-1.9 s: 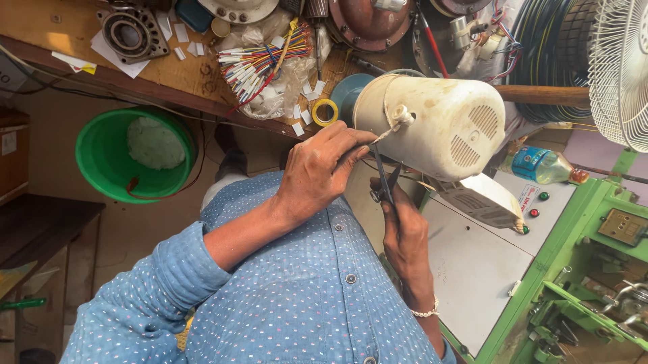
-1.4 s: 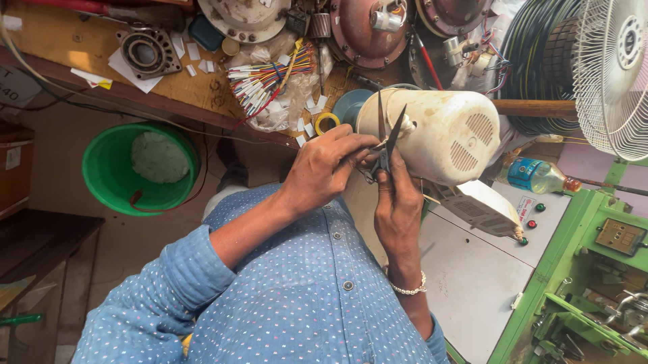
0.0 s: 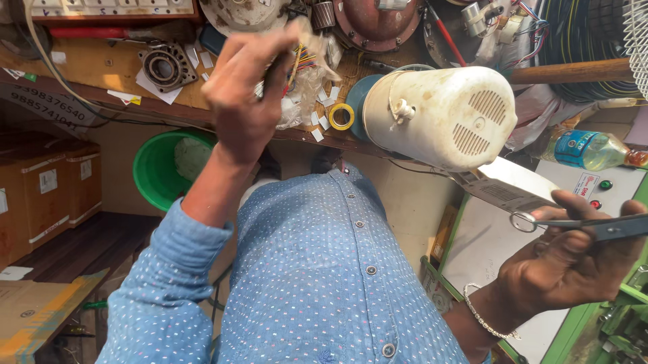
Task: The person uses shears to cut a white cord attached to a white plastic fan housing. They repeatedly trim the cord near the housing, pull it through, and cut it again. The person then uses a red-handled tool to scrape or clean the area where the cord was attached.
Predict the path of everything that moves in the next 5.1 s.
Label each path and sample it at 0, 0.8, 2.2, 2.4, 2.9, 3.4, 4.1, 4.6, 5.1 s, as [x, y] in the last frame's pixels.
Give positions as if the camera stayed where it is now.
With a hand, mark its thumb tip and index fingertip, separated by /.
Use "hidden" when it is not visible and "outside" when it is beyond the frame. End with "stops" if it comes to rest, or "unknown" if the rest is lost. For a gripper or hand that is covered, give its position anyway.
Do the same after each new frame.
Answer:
black-bladed metal shears: [597, 229] [487, 209] [508, 207] [489, 206] [422, 210] [410, 200] [440, 208] [437, 201] [436, 197]
white cord: [316, 53] [416, 106] [426, 119] [422, 117] [412, 111] [407, 118] hidden hidden hidden
left hand: [303, 65]/[296, 30] [406, 124]/[400, 78] [382, 120]/[393, 90] [388, 135]/[415, 118] [428, 88]/[412, 100] [391, 135]/[414, 99] [406, 116]/[404, 105] [398, 113]/[388, 105] [384, 108]/[388, 94]
right hand: [570, 243]/[604, 209] [480, 220]/[504, 188] [500, 222]/[518, 185] [481, 221]/[501, 182] [423, 224]/[428, 188] [407, 216]/[416, 183] [434, 226]/[443, 190] [437, 216]/[443, 182] [433, 210]/[441, 180]

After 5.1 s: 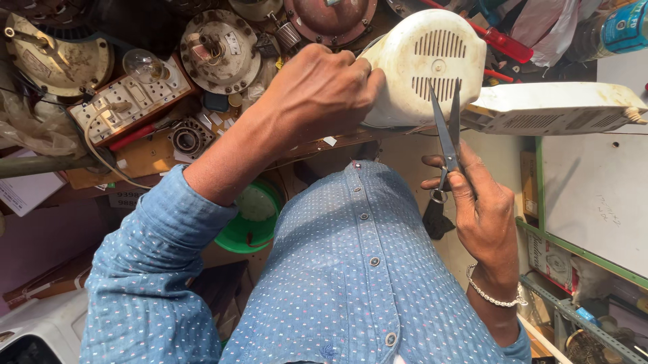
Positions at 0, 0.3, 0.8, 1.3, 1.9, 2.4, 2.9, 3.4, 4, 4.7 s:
black-bladed metal shears: [451, 155] [444, 155] [394, 137] [397, 134] [395, 127] [402, 127] [397, 125] [392, 133] [448, 209] [626, 99]
white cord: hidden hidden [363, 84] [366, 79] [366, 77] [366, 74] [367, 77] [369, 71] [353, 74] [336, 77]
left hand: [358, 92]/[355, 78] [353, 99]/[352, 83] [357, 97]/[360, 75] [357, 75]/[367, 72] [353, 76]/[365, 72] [354, 74]/[366, 70] [355, 75]/[367, 71] [359, 77]/[366, 64] [359, 89]/[367, 50] [320, 70]/[330, 70]
right hand: [451, 169]/[450, 136] [445, 172]/[442, 139] [404, 163]/[400, 139] [406, 159]/[404, 135] [400, 152]/[398, 126] [401, 152]/[399, 124] [400, 150]/[398, 122] [402, 149]/[380, 117] [463, 216]/[441, 172] [619, 123]/[629, 79]

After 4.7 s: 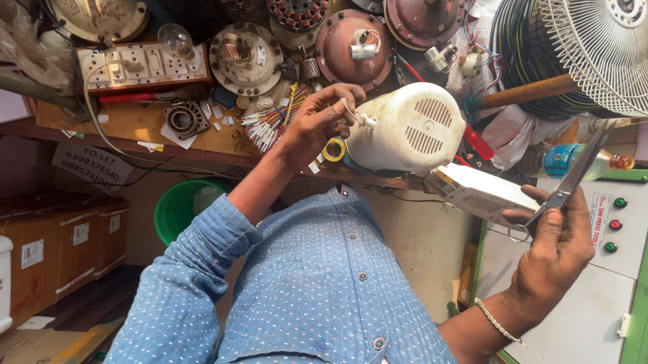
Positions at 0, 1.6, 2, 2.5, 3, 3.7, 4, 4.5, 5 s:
black-bladed metal shears: [560, 194] [463, 131] [454, 131] [443, 131] [432, 131] [432, 131] hidden hidden hidden
white cord: [354, 114] [89, 294] [267, 331] hidden hidden hidden hidden hidden hidden
red-handled brush: hidden hidden hidden hidden hidden hidden hidden [446, 329] [423, 79]
left hand: [344, 104]/[351, 107] outside [278, 349]/[277, 350] [238, 300]/[236, 294] [320, 296]/[316, 289] [311, 284]/[315, 280] [385, 263]/[385, 249] [397, 281]/[402, 263] [355, 127]/[414, 40]
right hand: [553, 209]/[564, 180] [464, 137]/[454, 119] [502, 211]/[493, 191] [588, 316]/[583, 301] [445, 217]/[443, 210] [452, 180]/[469, 161] [456, 230]/[455, 224] [454, 337]/[435, 293] [401, 71]/[415, 88]

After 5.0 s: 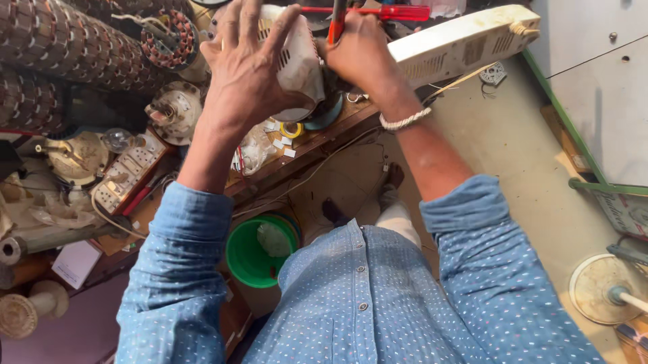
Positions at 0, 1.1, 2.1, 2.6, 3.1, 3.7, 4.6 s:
red-handled brush: [337, 22] [353, 35] [364, 162] [350, 137] [363, 144] [391, 90] hidden
left hand: [304, 101]/outside [305, 87]/[289, 4] [313, 88]/[299, 15] [315, 97]/[303, 13] [307, 88]/[295, 7] [313, 81]/[300, 7] [316, 92]/[303, 20]
right hand: [313, 30]/[338, 34] [337, 57]/[353, 54] [346, 150]/[358, 133] [339, 115]/[343, 97] [339, 123]/[337, 107] [363, 88]/[363, 82] [348, 36]/[360, 45]

